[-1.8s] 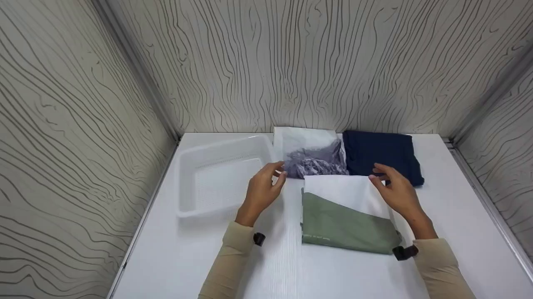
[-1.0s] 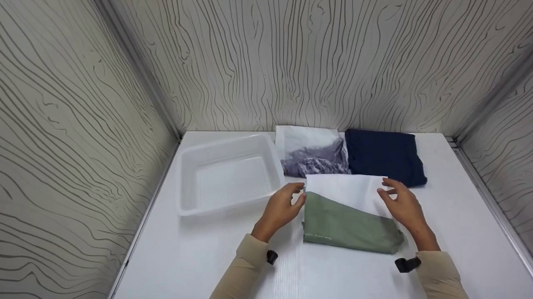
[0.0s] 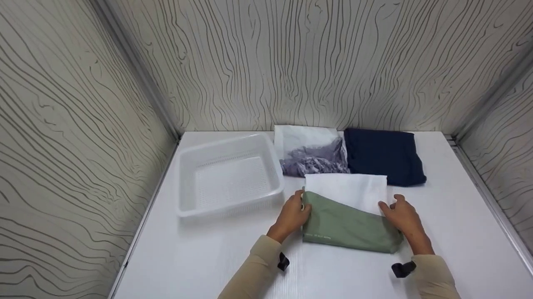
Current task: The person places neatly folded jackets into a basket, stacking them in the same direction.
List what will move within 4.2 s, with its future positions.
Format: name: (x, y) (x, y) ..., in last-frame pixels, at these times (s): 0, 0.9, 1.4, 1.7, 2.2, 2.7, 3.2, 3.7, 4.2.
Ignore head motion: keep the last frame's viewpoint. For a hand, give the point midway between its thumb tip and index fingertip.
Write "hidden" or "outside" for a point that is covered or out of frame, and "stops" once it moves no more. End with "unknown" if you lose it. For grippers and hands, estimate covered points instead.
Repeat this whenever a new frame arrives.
green and white folded jacket: (348, 212) (346, 213) (346, 213) (342, 211) (338, 214) (340, 210) (342, 201) (337, 189) (325, 179)
left hand: (313, 203) (317, 203) (314, 197) (316, 199) (317, 203) (319, 198) (320, 189) (313, 178) (302, 172)
right hand: (394, 204) (382, 210) (385, 203) (375, 204) (364, 208) (367, 206) (371, 197) (366, 186) (352, 175)

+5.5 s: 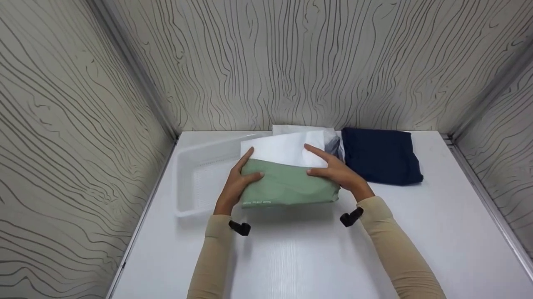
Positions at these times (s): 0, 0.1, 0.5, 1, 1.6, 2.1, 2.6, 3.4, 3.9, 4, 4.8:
green and white folded jacket: (287, 169) (285, 169) (276, 167) (267, 167) (255, 166) (246, 166) (238, 167) (230, 167) (227, 169) (227, 170) (228, 176)
left hand: (265, 167) (262, 166) (254, 166) (245, 166) (233, 166) (225, 167) (217, 168) (208, 169) (208, 172) (209, 174) (210, 183)
right hand: (312, 164) (309, 163) (300, 162) (292, 161) (279, 159) (270, 160) (262, 161) (258, 161) (258, 165) (257, 166) (261, 174)

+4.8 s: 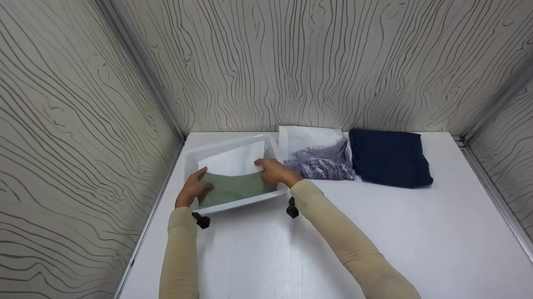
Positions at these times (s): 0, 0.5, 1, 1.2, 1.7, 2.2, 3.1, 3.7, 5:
purple and white patterned folded jacket: (315, 153) (315, 153) (315, 153) (315, 153) (315, 153) (315, 153) (314, 153) (314, 156) (324, 171)
left hand: (216, 183) (217, 186) (217, 175) (226, 168) (262, 159) (296, 159) (308, 162) (310, 162) (310, 182)
right hand: (266, 175) (267, 180) (269, 170) (275, 166) (303, 161) (337, 159) (351, 171) (344, 178) (360, 190)

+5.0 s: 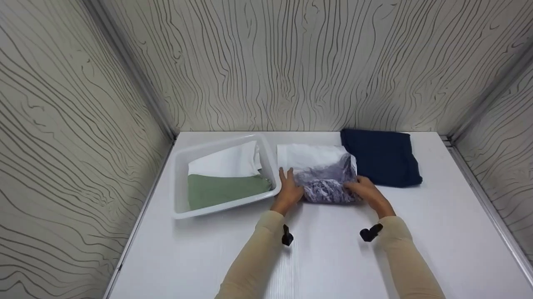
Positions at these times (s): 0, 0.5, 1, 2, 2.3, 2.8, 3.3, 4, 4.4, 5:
purple and white patterned folded jacket: (317, 172) (318, 177) (323, 183) (324, 186) (325, 186) (322, 190) (322, 191) (327, 190) (333, 185) (336, 177)
left hand: (302, 182) (293, 181) (296, 181) (305, 187) (305, 187) (307, 189) (306, 192) (310, 189) (315, 184) (318, 176)
right hand: (351, 189) (354, 184) (353, 188) (359, 185) (355, 191) (351, 189) (352, 192) (358, 191) (365, 187) (369, 179)

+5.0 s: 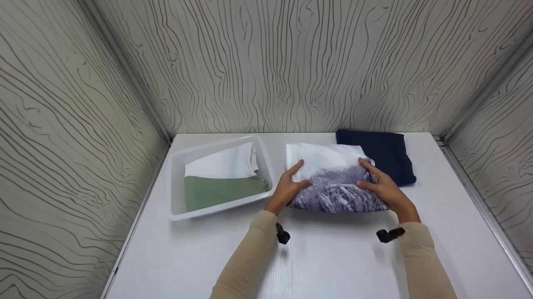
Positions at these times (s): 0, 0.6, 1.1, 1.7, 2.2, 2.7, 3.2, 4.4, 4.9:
purple and white patterned folded jacket: (331, 177) (329, 166) (321, 162) (310, 157) (300, 154) (290, 153) (280, 152) (255, 155) (247, 157)
left hand: (314, 176) (310, 167) (303, 162) (292, 158) (283, 156) (273, 155) (263, 155) (237, 159) (229, 161)
right hand: (365, 178) (363, 168) (355, 163) (343, 157) (334, 154) (324, 152) (314, 150) (288, 151) (279, 152)

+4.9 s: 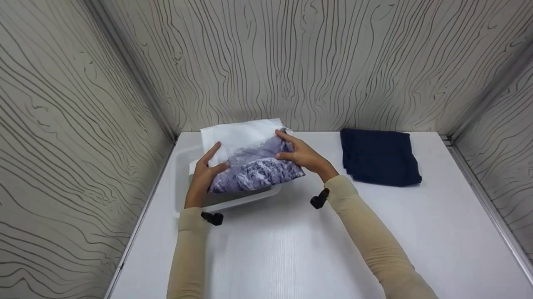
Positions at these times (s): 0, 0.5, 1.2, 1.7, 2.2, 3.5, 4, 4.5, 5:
purple and white patterned folded jacket: (250, 155) (241, 158) (230, 164) (228, 168) (228, 172) stops
left hand: (232, 160) (224, 162) (214, 168) (212, 171) (213, 176) (209, 180) (216, 188) (216, 189) (226, 179)
right hand: (282, 151) (275, 152) (263, 158) (259, 162) (259, 167) (259, 178) (262, 181) (262, 181) (267, 176)

